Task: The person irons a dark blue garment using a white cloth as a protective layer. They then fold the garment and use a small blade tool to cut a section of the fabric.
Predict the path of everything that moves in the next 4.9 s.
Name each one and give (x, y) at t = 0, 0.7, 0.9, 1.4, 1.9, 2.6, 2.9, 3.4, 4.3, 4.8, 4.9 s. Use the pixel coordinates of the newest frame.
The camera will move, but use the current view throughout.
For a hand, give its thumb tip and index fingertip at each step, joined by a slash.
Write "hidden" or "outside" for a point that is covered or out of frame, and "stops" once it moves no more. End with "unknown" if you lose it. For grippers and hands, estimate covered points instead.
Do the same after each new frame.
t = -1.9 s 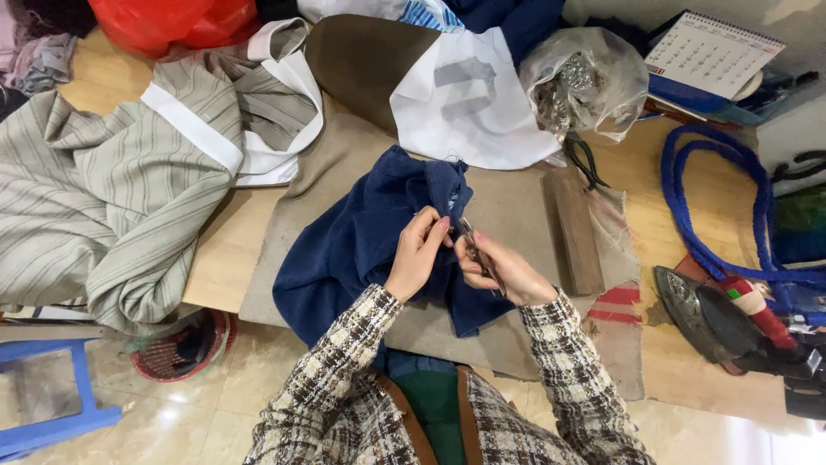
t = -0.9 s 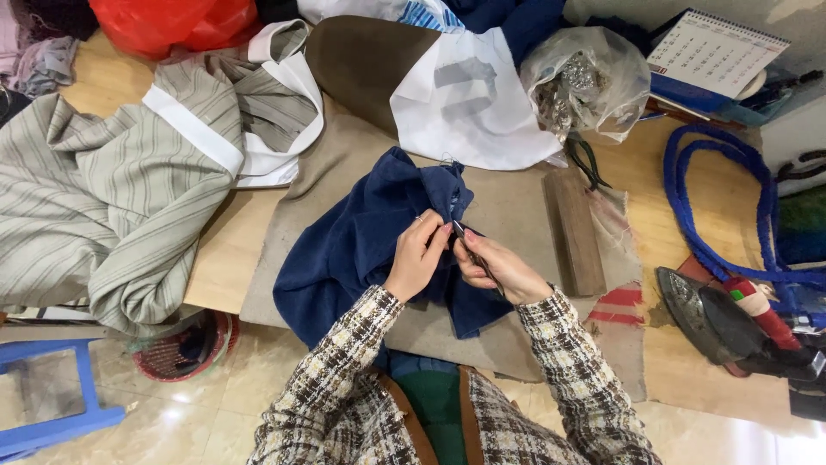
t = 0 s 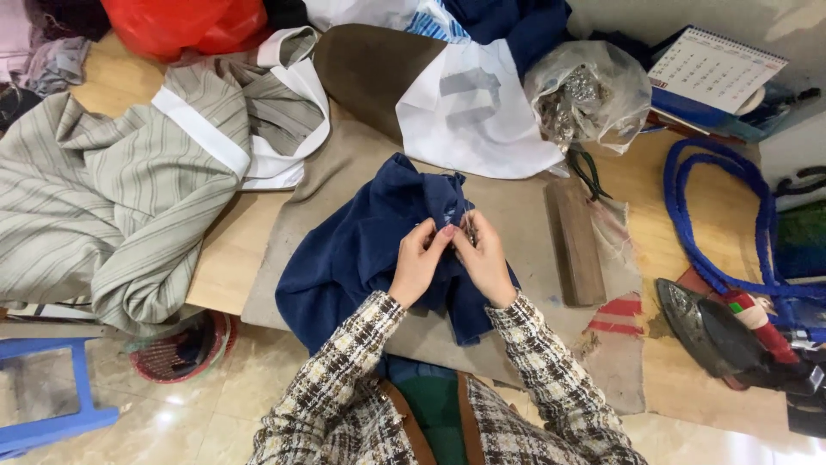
dark blue garment: (374, 252) (372, 253) (374, 253) (374, 254) (376, 254) (367, 267) (369, 265) (376, 270) (384, 263) (383, 270) (382, 271)
small metal thread snips: (470, 230) (477, 256) (472, 253) (500, 236) (521, 229) stops
left hand: (447, 229)/(443, 245) (432, 220)/(442, 222) (432, 221)/(442, 223) (433, 239)/(441, 240) (405, 259)/(409, 262) (308, 200)/(303, 201) (344, 201)/(336, 192) (371, 249)/(358, 238) (375, 211)/(373, 202) (390, 231)/(381, 211) (382, 229)/(376, 214)
right hand: (453, 226)/(458, 231) (474, 232)/(458, 251) (471, 232)/(456, 261) (500, 213)/(488, 225) (473, 197)/(458, 181) (407, 197)/(405, 186) (413, 199)/(408, 182) (426, 192)/(407, 180) (415, 211)/(422, 198) (421, 194)/(422, 190) (421, 199)/(423, 197)

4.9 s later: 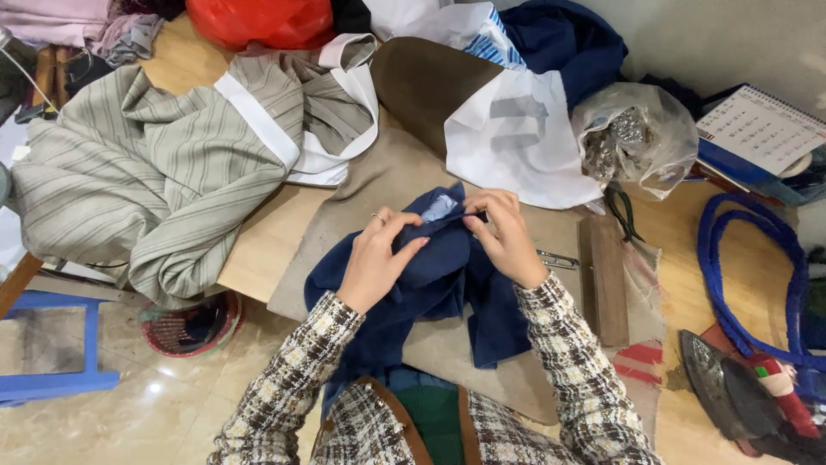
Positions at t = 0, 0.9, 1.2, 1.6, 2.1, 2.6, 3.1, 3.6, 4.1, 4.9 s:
dark blue garment: (416, 282) (412, 282) (416, 284) (411, 284) (412, 286) (410, 288) (402, 291) (409, 296) (412, 294) (417, 276)
left hand: (423, 240)/(419, 225) (407, 244)/(390, 230) (409, 237)/(392, 229) (390, 226)/(384, 225) (381, 236)/(393, 244) (396, 251)/(402, 252) (398, 248)/(392, 243) (430, 247)/(422, 243) (431, 238)/(429, 242) (397, 259)/(391, 254)
right hand: (464, 216)/(466, 215) (456, 238)/(481, 230) (452, 248)/(457, 218) (449, 241)/(456, 228) (470, 231)/(470, 239) (481, 230)/(463, 216) (443, 236)/(436, 217) (447, 238)/(444, 237) (453, 245)/(453, 247) (534, 230)/(528, 226)

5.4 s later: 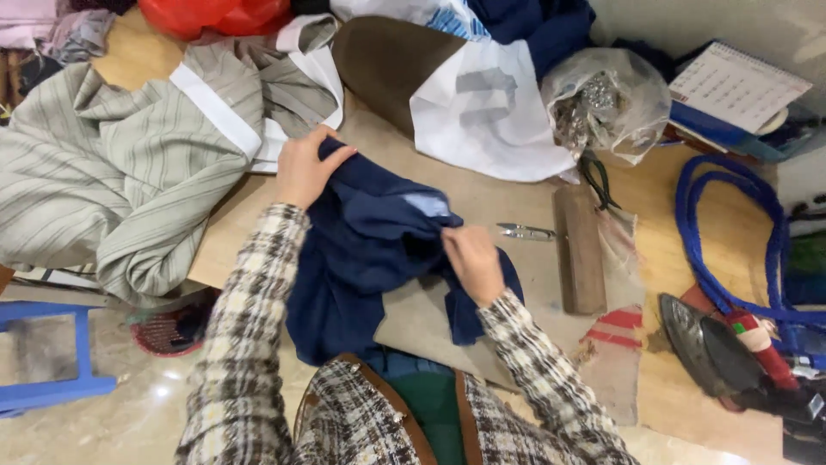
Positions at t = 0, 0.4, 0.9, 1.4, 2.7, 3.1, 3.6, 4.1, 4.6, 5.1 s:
small metal thread snips: (527, 232) (527, 232) (527, 232) (527, 232) (456, 240) (455, 236) (455, 232) (455, 232) (473, 218) (491, 216)
left hand: (355, 152)/(342, 143) (432, 242)/(424, 241) (436, 242)/(434, 241) (441, 255)/(439, 258) (437, 219)/(441, 224) (435, 220)/(439, 224) (438, 221)/(440, 225) (438, 221)/(441, 225) (437, 224)/(438, 230) (434, 226)/(436, 234)
right hand: (448, 236)/(449, 235) (432, 246)/(435, 247) (429, 218)/(447, 186) (448, 179)/(452, 182) (465, 236)/(450, 258) (462, 239)/(452, 253) (459, 233)/(452, 250) (457, 234)/(454, 254) (447, 219)/(460, 231) (495, 216)/(475, 218)

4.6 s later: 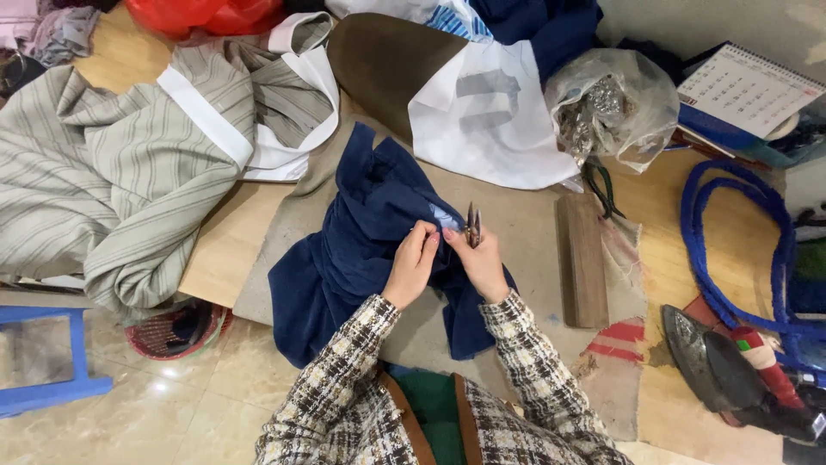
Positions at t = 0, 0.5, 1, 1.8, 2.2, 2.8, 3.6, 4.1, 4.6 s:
dark blue garment: (368, 245) (367, 245) (368, 245) (367, 245) (361, 246) (382, 263) (362, 274) (357, 296) (265, 266)
small metal thread snips: (472, 227) (491, 225) (454, 241) (483, 230) (512, 246) stops
left hand: (434, 234)/(436, 239) (432, 235)/(433, 244) (431, 237)/(432, 245) (429, 234)/(430, 241) (422, 210)/(420, 211) (417, 205)/(418, 195) (364, 231)/(350, 214) (345, 312)/(343, 308) (237, 116)/(227, 125)
right hand: (445, 228)/(458, 240) (495, 226)/(474, 227) (455, 236)/(451, 260) (487, 229)/(476, 238) (449, 239)/(459, 221) (453, 235)/(453, 234) (433, 239)/(439, 216) (440, 320)/(432, 255) (342, 222)/(330, 198)

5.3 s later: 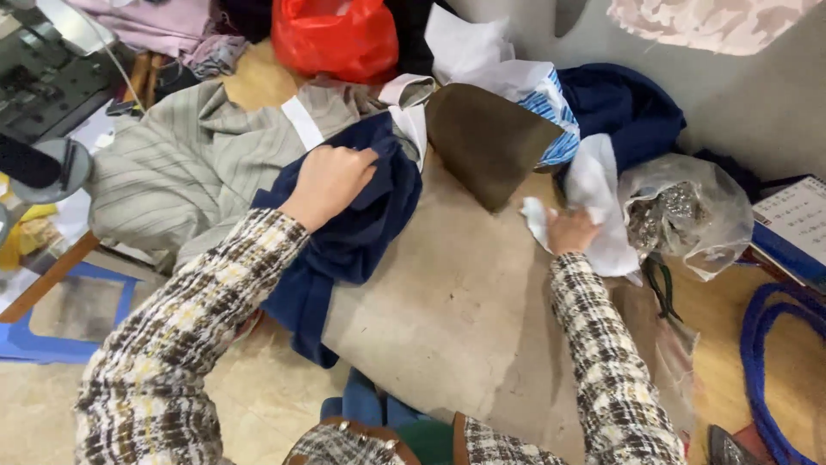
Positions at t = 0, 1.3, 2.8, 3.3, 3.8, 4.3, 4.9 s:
dark blue garment: (346, 226) (365, 246) (393, 249) (398, 257) (404, 264) (398, 249) (389, 259)
brown rounded pressing pad: (488, 139) (484, 325) (507, 314) stops
left hand: (370, 170)/(366, 168) (476, 307)/(460, 302) (470, 281)/(478, 268) (449, 284)/(456, 267) (472, 222)/(475, 231) (473, 292)/(475, 281) (474, 325)/(476, 292)
right hand: (537, 212)/(551, 213) (481, 391)/(483, 384) (463, 346)/(471, 331) (473, 347)/(467, 331) (491, 349)/(494, 341) (479, 343)/(482, 319) (481, 309)/(490, 289)

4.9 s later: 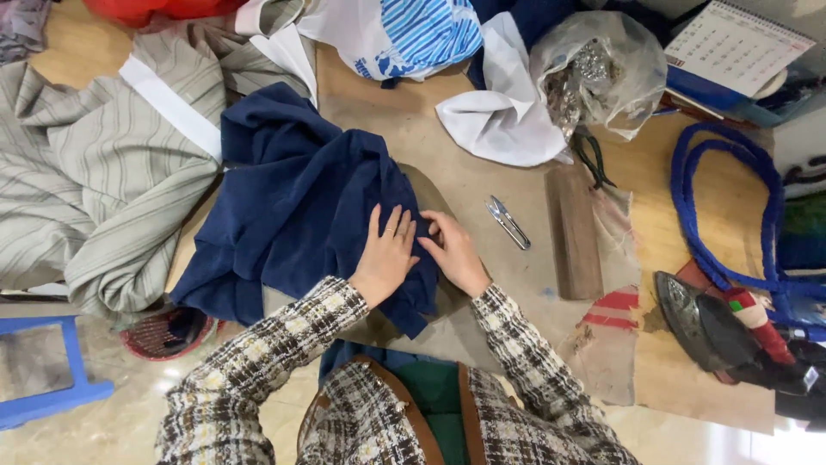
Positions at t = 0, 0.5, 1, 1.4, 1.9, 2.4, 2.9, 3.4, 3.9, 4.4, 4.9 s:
small metal thread snips: (508, 223) (508, 223) (508, 223) (508, 223) (508, 223) (496, 212) (443, 216) (431, 212) (423, 214) (421, 214) (435, 206)
left hand: (420, 257)/(413, 224) (408, 223)/(411, 209) (410, 226)/(398, 190) (411, 222)/(411, 199) (417, 240)/(414, 234) (407, 217)/(409, 198) (403, 208)/(407, 209) (405, 214)/(407, 214) (404, 216)/(407, 216) (404, 216)/(409, 214) (411, 220)/(410, 211)
right hand: (421, 239)/(424, 216) (421, 238)/(412, 222) (418, 242)/(417, 222) (424, 244)/(423, 223) (438, 239)/(436, 231) (488, 217)/(500, 205) (438, 217)/(445, 213) (428, 220)/(440, 219) (426, 221)/(435, 219) (420, 222)/(431, 214) (416, 214)/(423, 212)

